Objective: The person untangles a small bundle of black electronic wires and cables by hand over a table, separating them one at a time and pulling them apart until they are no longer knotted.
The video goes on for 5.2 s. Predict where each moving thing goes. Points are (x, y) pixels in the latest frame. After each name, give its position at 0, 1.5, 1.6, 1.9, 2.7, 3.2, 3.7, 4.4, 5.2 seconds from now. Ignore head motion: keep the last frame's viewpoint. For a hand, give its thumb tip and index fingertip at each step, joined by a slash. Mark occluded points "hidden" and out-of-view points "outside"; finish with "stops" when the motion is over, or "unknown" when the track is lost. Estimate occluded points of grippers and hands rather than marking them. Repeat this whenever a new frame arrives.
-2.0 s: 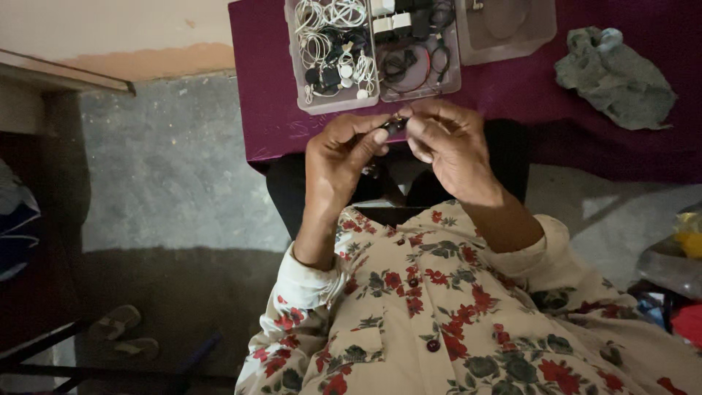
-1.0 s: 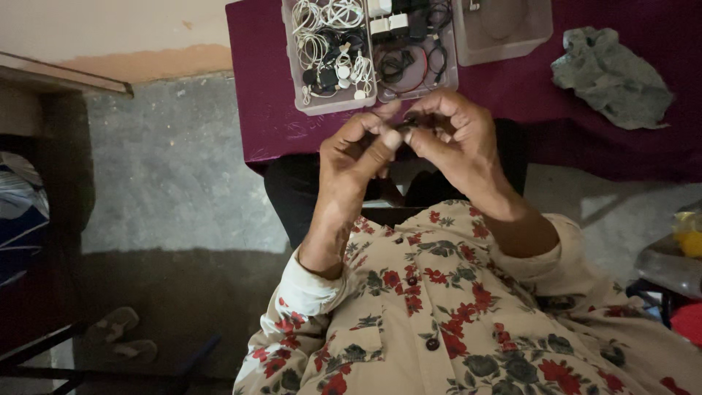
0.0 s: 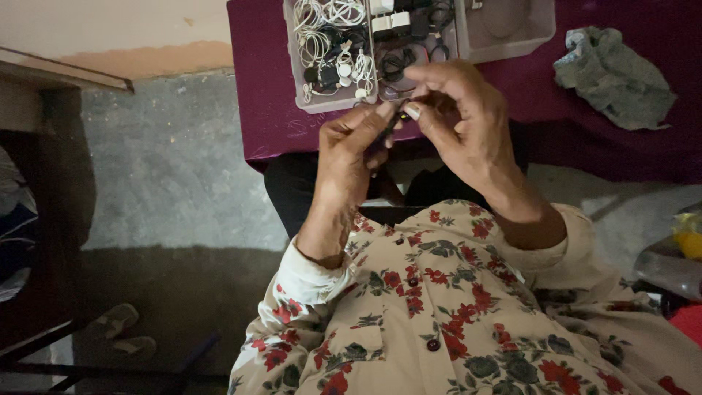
black earphone cable: (395, 118) (401, 107) (403, 109) (410, 109) (407, 110) (399, 104) (401, 122) (408, 113) (425, 117)
left hand: (385, 109)/(395, 118) (392, 117)/(385, 81) (393, 118)/(381, 71) (397, 133)/(394, 82) (389, 127)/(388, 81) (383, 120)/(381, 83) (390, 129)/(383, 76) (352, 100)/(371, 126) (403, 141)/(402, 116)
right hand: (418, 99)/(419, 81) (420, 98)/(420, 85) (422, 104)/(418, 92) (441, 94)/(445, 86) (483, 67)/(485, 57) (486, 68)/(490, 54) (428, 117)/(419, 114) (441, 106)/(432, 107) (447, 101)/(438, 102)

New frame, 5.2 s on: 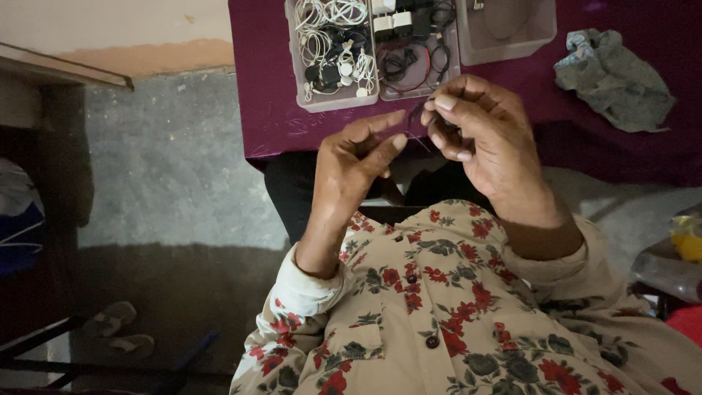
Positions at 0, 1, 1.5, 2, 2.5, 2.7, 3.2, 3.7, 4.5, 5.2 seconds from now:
black earphone cable: (426, 118) (429, 116) (424, 109) (423, 121) (447, 122) (449, 99) (433, 112) (415, 68) (231, 4) (248, 94)
left hand: (403, 142)/(402, 117) (367, 180)/(357, 191) (371, 149)/(385, 160) (287, 125)/(328, 126) (354, 172)/(369, 178) (382, 177)/(376, 170) (416, 130)/(426, 117) (281, 35)/(290, 47) outside (142, 71)/(152, 85)
right hand: (447, 102)/(439, 103) (475, 76)/(456, 84) (450, 92)/(445, 96) (496, 79)/(483, 84) (497, 88)/(489, 96) (495, 84)/(483, 101) (455, 112)/(444, 102) (499, 92)/(488, 88) outside outside

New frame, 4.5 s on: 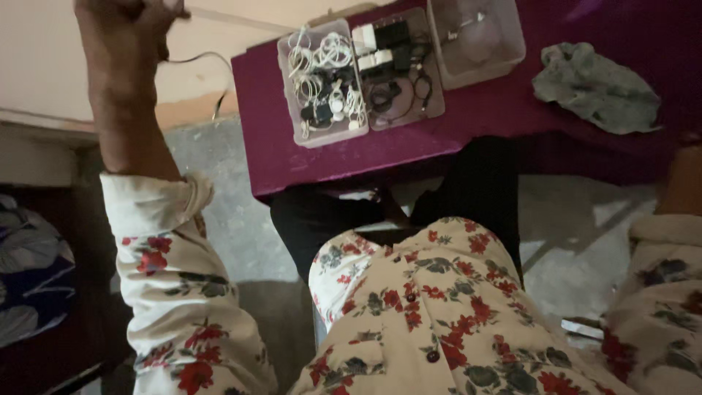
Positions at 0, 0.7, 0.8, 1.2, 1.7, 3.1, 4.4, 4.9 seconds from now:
black earphone cable: (228, 68) (247, 140) (252, 152) (253, 162) (267, 240) (316, 115) (363, 169) (348, 148)
left hand: outside/(173, 14) (156, 129)/(164, 140) (147, 146)/(154, 154) (128, 188)/(124, 185) (61, 273)/(95, 258) (296, 94)/(294, 89) (350, 174)/(363, 169) (343, 146)/(350, 137)
right hand: outside/(701, 93) outside outside (574, 39)/(575, 36) (441, 47)/(434, 52) (466, 80)/(472, 68) (375, 136)/(372, 132) (376, 165)/(370, 155)

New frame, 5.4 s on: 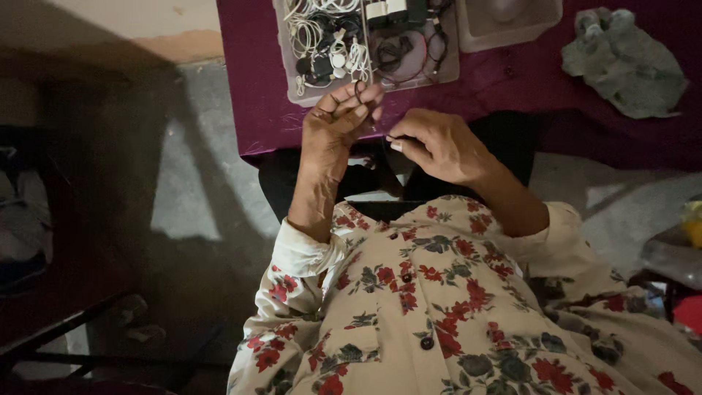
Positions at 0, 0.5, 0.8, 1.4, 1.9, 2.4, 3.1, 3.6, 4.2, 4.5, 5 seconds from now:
black earphone cable: (364, 105) (371, 112) (375, 129) (339, 112) (374, 134) (352, 113) (345, 108) (370, 134) (380, 142) (346, 128) (359, 135)
left hand: (359, 107)/(361, 88) (367, 125)/(370, 106) (362, 121)/(373, 117) (342, 119)/(346, 102) (373, 144)/(385, 126) (355, 123)/(360, 97) (346, 122)/(350, 94) (374, 152)/(389, 127) (375, 153)/(393, 138) (354, 137)/(361, 119) (348, 130)/(359, 117)
right hand: (394, 144)/(394, 132) (384, 120)/(383, 110) (379, 120)/(383, 112) (392, 160)/(390, 153) (379, 116)/(382, 111) (388, 148)/(381, 140) (382, 140)/(381, 145) (381, 121)/(374, 114) (378, 112)/(384, 110) (384, 138)/(368, 145) (375, 145)/(388, 142)

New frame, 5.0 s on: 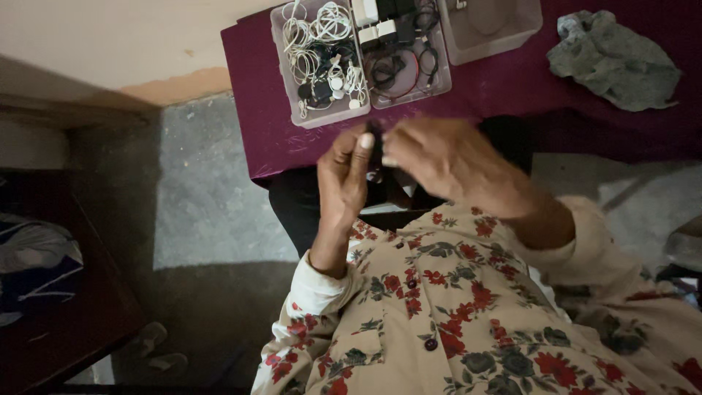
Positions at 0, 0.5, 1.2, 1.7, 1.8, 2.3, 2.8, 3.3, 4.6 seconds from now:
black earphone cable: (374, 143) (361, 130) (378, 146) (376, 137) (378, 137) (384, 145) (386, 177) (390, 189) (372, 195)
left hand: (363, 138)/(374, 126) (344, 135)/(367, 129) (362, 135)/(385, 152) (359, 133)/(381, 140) (367, 132)/(387, 142) (368, 151)/(367, 123) (372, 168)/(371, 152) (377, 169)/(379, 162) (361, 191)/(360, 186)
right hand: (389, 151)/(401, 148) (382, 153)/(371, 155) (387, 143)/(396, 135) (394, 140)/(380, 143) (394, 134)/(387, 137) (388, 149)/(389, 134) (384, 161)/(378, 151) (389, 172)/(383, 162) (465, 141)/(464, 135)

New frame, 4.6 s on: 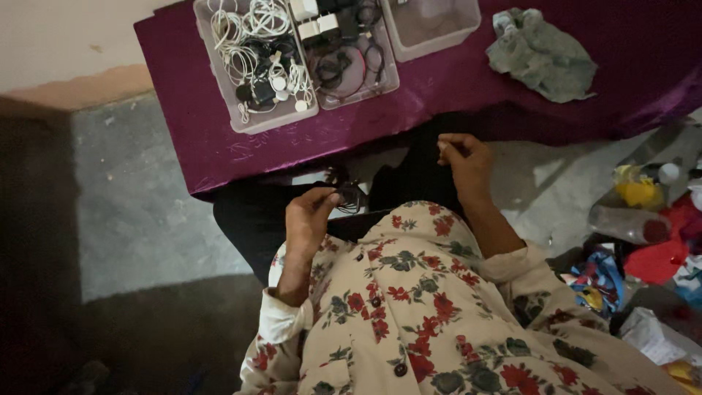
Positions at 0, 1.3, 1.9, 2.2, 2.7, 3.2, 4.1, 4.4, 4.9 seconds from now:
black earphone cable: (349, 199) (355, 198) (367, 187) (374, 178) (349, 178) (357, 170) (359, 163) stops
left hand: (337, 195)/(336, 189) (348, 197)/(347, 192) (358, 178)/(360, 176) (359, 173)/(364, 170) (332, 172)/(330, 165) (345, 167)/(344, 162) (352, 177)/(349, 160) (356, 179)/(352, 160) (351, 179)/(348, 165)
right hand: (442, 142)/(440, 136) (454, 91)/(448, 96) (513, 189)/(516, 181) (401, 182)/(395, 169) (378, 179)/(369, 173) (368, 173)/(364, 167) (368, 171)/(374, 146) (371, 171)/(376, 148) (366, 177)/(376, 151)

